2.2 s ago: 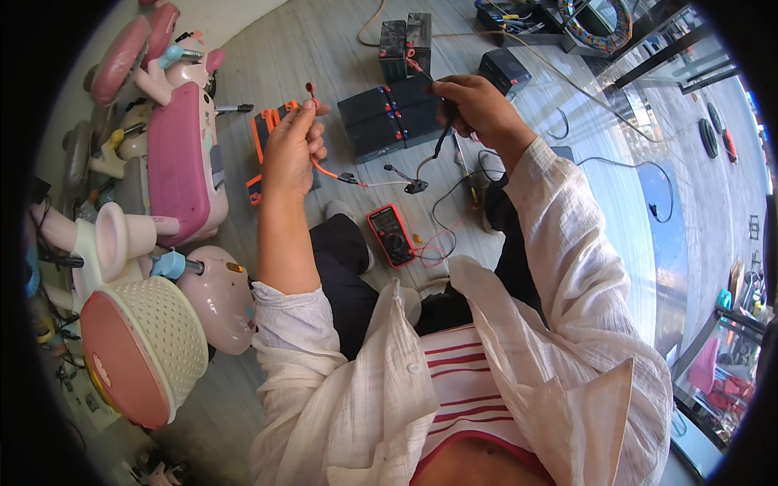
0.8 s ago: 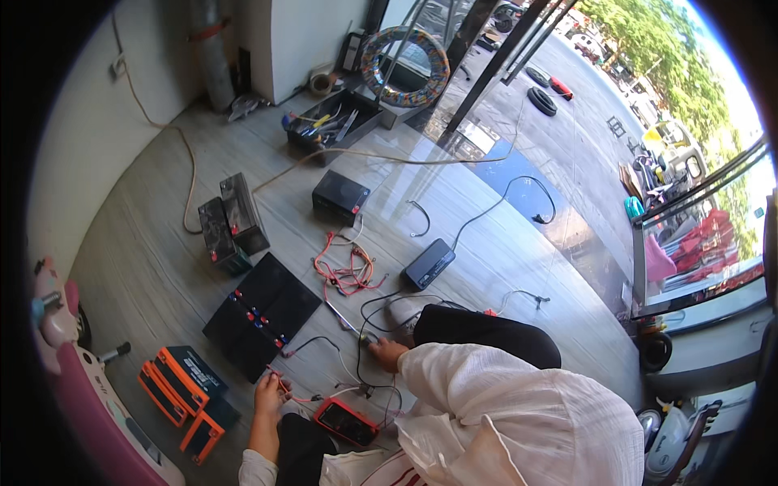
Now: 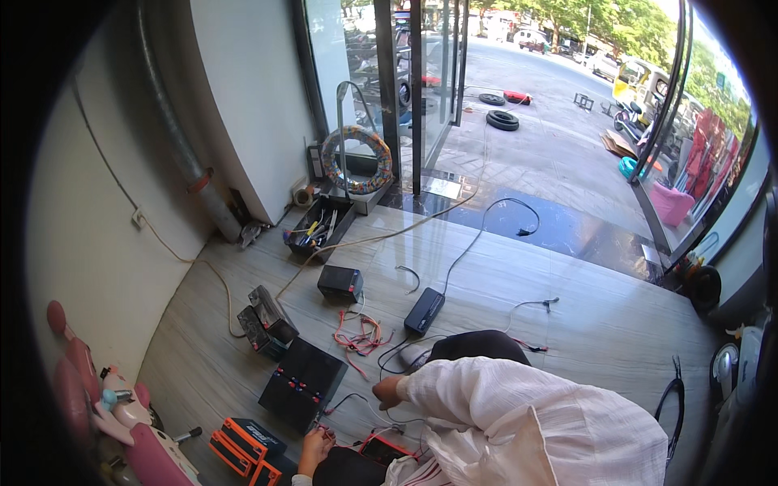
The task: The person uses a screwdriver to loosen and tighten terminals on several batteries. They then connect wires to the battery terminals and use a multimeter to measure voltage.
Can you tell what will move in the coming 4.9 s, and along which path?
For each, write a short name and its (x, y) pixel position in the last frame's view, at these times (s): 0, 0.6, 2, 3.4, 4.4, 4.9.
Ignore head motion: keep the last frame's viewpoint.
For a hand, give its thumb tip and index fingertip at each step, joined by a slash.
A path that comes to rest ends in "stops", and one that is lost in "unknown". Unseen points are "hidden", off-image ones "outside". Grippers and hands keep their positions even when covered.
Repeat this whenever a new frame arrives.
left hand: (318, 428)/(323, 428) (326, 427)/(331, 426) (320, 415)/(325, 412) stops
right hand: (384, 405)/(383, 399) (326, 388)/(328, 373) (298, 388)/(295, 376) (302, 400)/(295, 388) (283, 396)/(274, 384) (290, 391)/(285, 379)

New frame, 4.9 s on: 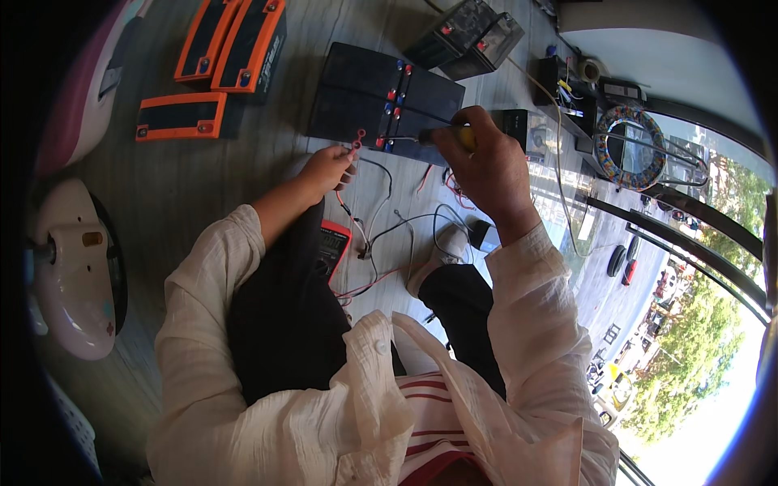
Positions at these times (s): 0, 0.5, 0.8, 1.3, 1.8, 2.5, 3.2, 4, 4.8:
red and black wire harness with ring terminals: (345, 208) (344, 208) (344, 209) (343, 209) (342, 210) (343, 210) (348, 208) (364, 201) (360, 202)
left hand: (351, 155)/(359, 159) (350, 156)/(359, 160) (349, 156)/(357, 160) (349, 156)/(355, 161) (348, 157)/(355, 162) (350, 158)/(355, 163) (355, 159)/(360, 166) (366, 150)/(372, 158) (365, 151)/(371, 158)

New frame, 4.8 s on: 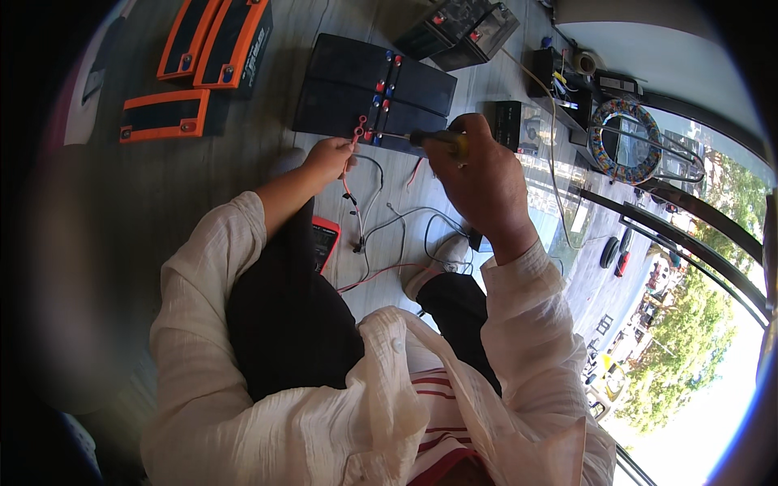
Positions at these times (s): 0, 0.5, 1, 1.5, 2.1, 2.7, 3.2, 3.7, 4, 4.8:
left hand: (353, 144)/(360, 152) (353, 145)/(360, 152) (354, 145)/(361, 152) (359, 145)/(366, 153) (364, 149)/(371, 151) (361, 149)/(365, 150) (357, 144)/(367, 134) stops
right hand: (434, 154)/(459, 131) (434, 159)/(457, 132) (447, 163)/(450, 140) (452, 168)/(454, 145) (449, 166)/(453, 144) (435, 153)/(449, 136) (433, 146)/(454, 124) (432, 145)/(454, 125) (424, 143)/(450, 119) (427, 140)/(447, 118)

